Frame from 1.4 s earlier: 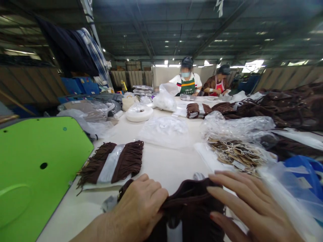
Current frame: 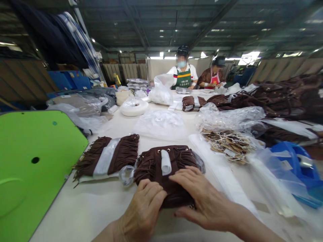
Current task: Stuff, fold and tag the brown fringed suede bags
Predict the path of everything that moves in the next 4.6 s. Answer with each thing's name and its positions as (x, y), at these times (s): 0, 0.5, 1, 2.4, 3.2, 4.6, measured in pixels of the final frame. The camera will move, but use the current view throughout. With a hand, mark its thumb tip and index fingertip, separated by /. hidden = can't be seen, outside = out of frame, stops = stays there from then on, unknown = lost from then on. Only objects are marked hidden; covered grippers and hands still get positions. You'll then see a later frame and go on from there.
left hand: (158, 202)/(168, 196) (161, 200)/(168, 196) (152, 182)/(163, 181) (158, 166)/(163, 158) (148, 172)/(149, 166) (148, 179)/(146, 180)
right hand: (182, 217)/(174, 187) (195, 169)/(190, 163) (206, 153)/(208, 157) (178, 166)/(177, 160) (168, 156)/(172, 160) (195, 183)/(192, 177)

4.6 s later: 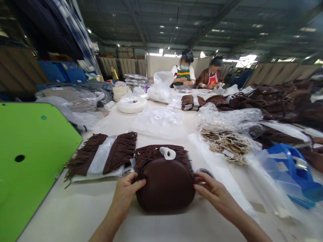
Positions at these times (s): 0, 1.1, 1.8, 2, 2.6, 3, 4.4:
left hand: (147, 179)/(144, 180) (142, 188)/(144, 177) (141, 195)/(141, 194) (140, 197)/(141, 200) (162, 185)/(160, 182) (158, 213)/(163, 209) (159, 216)/(165, 211)
right hand: (195, 184)/(191, 178) (190, 184)/(188, 178) (188, 192)/(194, 195) (187, 193)/(192, 197) (189, 193)/(194, 199) (192, 196)/(190, 196) (161, 213)/(158, 201)

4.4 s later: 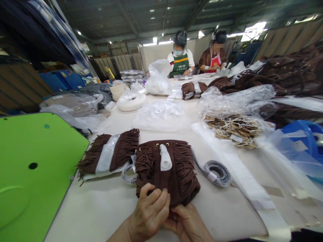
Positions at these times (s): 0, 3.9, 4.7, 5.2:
brown fringed suede bag: (167, 172) (148, 181) (146, 181) (164, 173)
left hand: (165, 208)/(171, 202) (169, 202)/(164, 183) (139, 196)/(148, 196) (144, 188)/(149, 179)
right hand: (167, 205)/(165, 192) (139, 177)/(142, 164) unknown

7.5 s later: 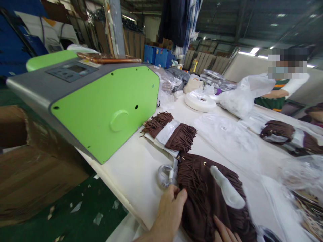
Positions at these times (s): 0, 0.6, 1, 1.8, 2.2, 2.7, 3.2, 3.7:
brown fringed suede bag: (212, 198) (217, 204) (206, 199) (207, 194) (209, 196) (217, 202) (224, 208) (229, 210)
left hand: (186, 193)/(184, 197) (195, 209)/(193, 192) (191, 210)/(190, 192) (186, 201)/(185, 201) (185, 194)/(185, 194) (185, 190)/(184, 190) (185, 188)/(181, 183) (179, 187)/(182, 188)

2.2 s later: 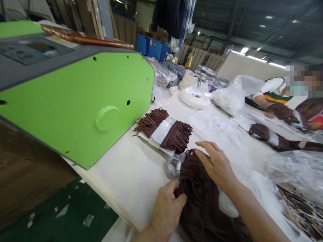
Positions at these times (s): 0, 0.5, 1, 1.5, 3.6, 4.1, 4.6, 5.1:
brown fringed suede bag: (208, 198) (216, 205) (222, 209) (227, 212) hidden (241, 224) (236, 220) (226, 208)
left hand: (182, 197)/(182, 197) (182, 192)/(181, 192) (183, 192)/(179, 186) (178, 193)/(180, 194) unknown
right hand: (196, 151)/(193, 147) (211, 200)/(202, 177) outside/(213, 231) outside/(214, 232) outside unknown

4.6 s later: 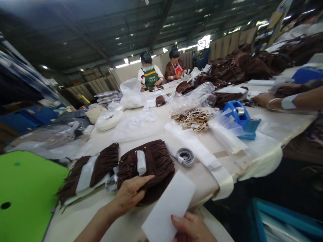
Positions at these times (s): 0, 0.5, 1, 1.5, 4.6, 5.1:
white rectangular foam sheet: (169, 207) (161, 187) (162, 186) hidden hidden hidden
left hand: (141, 188)/(154, 177) (143, 189)/(153, 178) (149, 205)/(150, 182) (143, 192)/(151, 184) unknown
right hand: (166, 215)/(161, 218) (137, 197)/(138, 197) (141, 201)/(139, 211) (159, 184)/(152, 178) (189, 134)/(193, 134) (188, 121)/(189, 124)

